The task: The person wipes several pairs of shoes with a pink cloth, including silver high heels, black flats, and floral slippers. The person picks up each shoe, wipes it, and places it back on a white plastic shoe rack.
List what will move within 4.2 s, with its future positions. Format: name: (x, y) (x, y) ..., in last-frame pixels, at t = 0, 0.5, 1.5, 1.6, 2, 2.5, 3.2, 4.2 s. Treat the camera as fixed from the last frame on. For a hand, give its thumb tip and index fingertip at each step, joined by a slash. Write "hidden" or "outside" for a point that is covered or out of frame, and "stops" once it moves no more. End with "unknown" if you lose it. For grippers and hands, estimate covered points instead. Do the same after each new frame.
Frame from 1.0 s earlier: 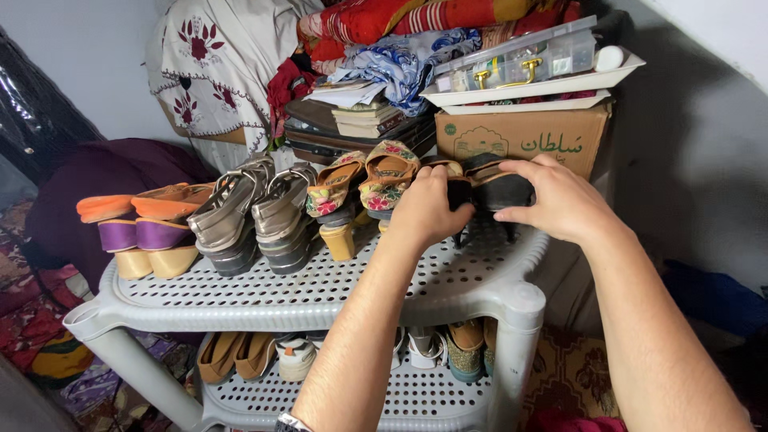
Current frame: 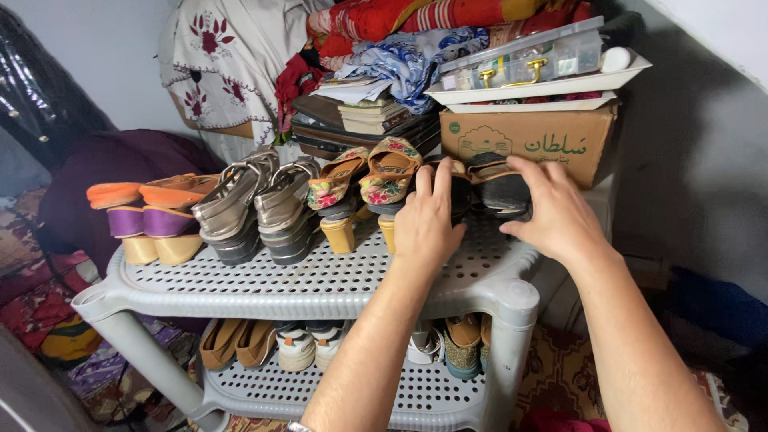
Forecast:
left hand: (460, 231)/(444, 157) (218, 237)/(180, 197) (219, 230)/(182, 188) (218, 242)/(172, 199) (246, 277)/(200, 238) (343, 285)/(298, 238) (384, 306)/(343, 262) (292, 407)/(259, 387)
right hand: (501, 228)/(511, 153) (298, 257)/(285, 205) (280, 243)/(249, 191) (276, 247)/(241, 192) (304, 273)/(293, 232) (386, 282)/(414, 219) (440, 294)/(475, 229) (309, 419)/(311, 375)

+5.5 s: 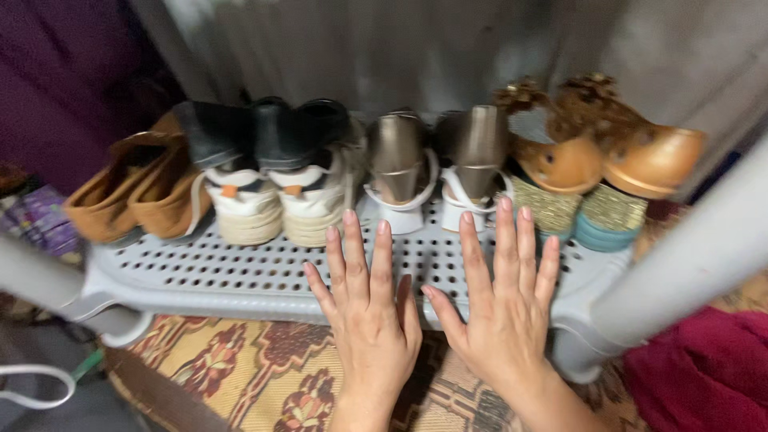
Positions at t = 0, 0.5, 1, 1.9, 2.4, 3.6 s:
left hand: (408, 283)/(380, 226) (265, 289)/(194, 236) unknown
right hand: (429, 287)/(469, 214) (311, 312)/(322, 221) unknown

